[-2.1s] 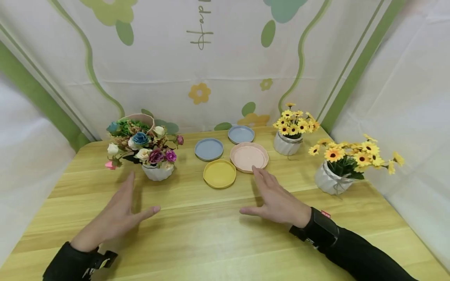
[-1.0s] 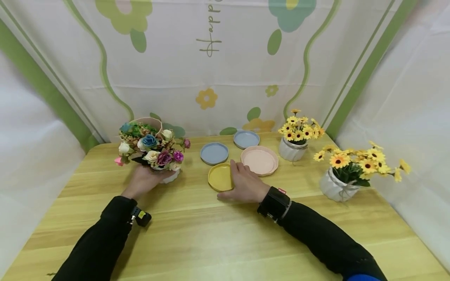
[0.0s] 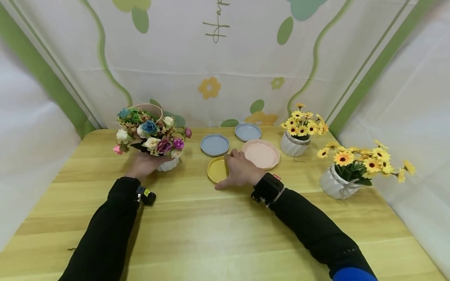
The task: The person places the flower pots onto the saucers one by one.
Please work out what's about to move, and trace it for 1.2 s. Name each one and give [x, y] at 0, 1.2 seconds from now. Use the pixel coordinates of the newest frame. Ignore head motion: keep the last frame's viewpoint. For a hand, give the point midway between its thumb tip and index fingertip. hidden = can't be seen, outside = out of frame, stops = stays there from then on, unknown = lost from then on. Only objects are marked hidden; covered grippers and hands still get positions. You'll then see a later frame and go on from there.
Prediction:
yellow saucer: [222, 170] [218, 208]
right hand: [219, 173] [214, 214]

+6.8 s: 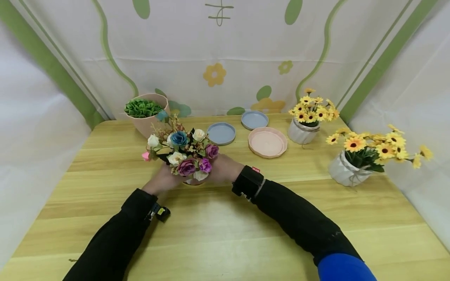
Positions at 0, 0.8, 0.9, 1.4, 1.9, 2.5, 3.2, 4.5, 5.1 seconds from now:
white pot of multicolored roses: [187, 159] [185, 132] [186, 130] [190, 119] [195, 114] stops
yellow saucer: [195, 179] [191, 154] [192, 153] [195, 142] [199, 137] stops
left hand: [189, 162] [187, 139] [187, 138] [187, 129] [189, 126] [172, 132] [137, 142] [137, 105] [134, 108]
right hand: [187, 171] [187, 143] [188, 142] [193, 132] [196, 126] [222, 127] [239, 129] [271, 146] [270, 146]

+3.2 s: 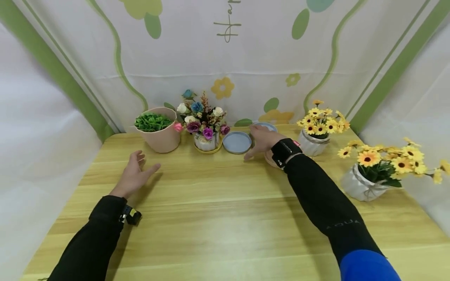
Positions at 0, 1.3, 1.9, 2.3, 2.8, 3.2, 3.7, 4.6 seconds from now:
pink pot with green plant: [159, 130] [158, 129] [157, 131] [155, 137] [153, 147] [154, 157] [162, 172] [183, 185]
pink saucer: [275, 156] [280, 156] [279, 156] [278, 160] [273, 168] [268, 174] [262, 186] [245, 225]
left hand: [146, 156] [147, 119] [144, 123] [140, 128] [138, 139] [140, 150] [148, 166] [169, 179]
right hand: [247, 142] [280, 159] [279, 158] [277, 162] [272, 169] [266, 176] [259, 185] [241, 226]

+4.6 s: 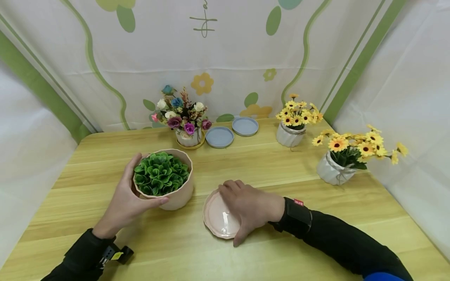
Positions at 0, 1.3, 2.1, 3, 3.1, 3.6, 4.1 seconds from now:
pink pot with green plant: [165, 179] [169, 181] [200, 199] [213, 206] [212, 205] [210, 206] [189, 202]
pink saucer: [226, 213] [215, 218] [220, 220] [220, 229] [219, 230] hidden hidden
left hand: [150, 175] [154, 178] [184, 198] [198, 206] [197, 206] [200, 211] [182, 205]
right hand: [225, 217] [216, 219] [228, 210] [224, 208] [226, 206] [221, 210] [199, 202]

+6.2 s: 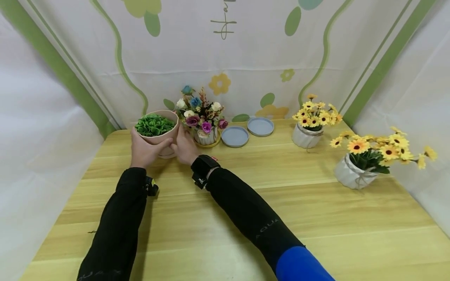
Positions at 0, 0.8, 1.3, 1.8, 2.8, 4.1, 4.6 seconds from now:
blue saucer: [235, 137] [235, 137] [235, 137] [235, 137] [236, 137] [235, 173] [237, 205]
left hand: [152, 129] [170, 165] [208, 168] [233, 141] [236, 132] [236, 172] [238, 204]
right hand: [174, 131] [248, 167] [340, 189] [370, 166] [356, 158] stops

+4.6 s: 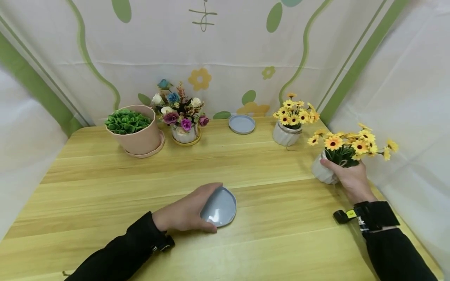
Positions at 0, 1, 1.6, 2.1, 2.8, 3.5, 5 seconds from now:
blue saucer: [217, 207] [216, 207] [215, 208] [215, 207] [214, 209] [213, 210] [220, 225]
white pot of yellow daisies: [337, 157] [331, 156] [294, 156] [270, 163] [246, 174] [228, 179] [217, 197]
right hand: [333, 155] [324, 154] [287, 155] [262, 163] [240, 176] [224, 180] [206, 209]

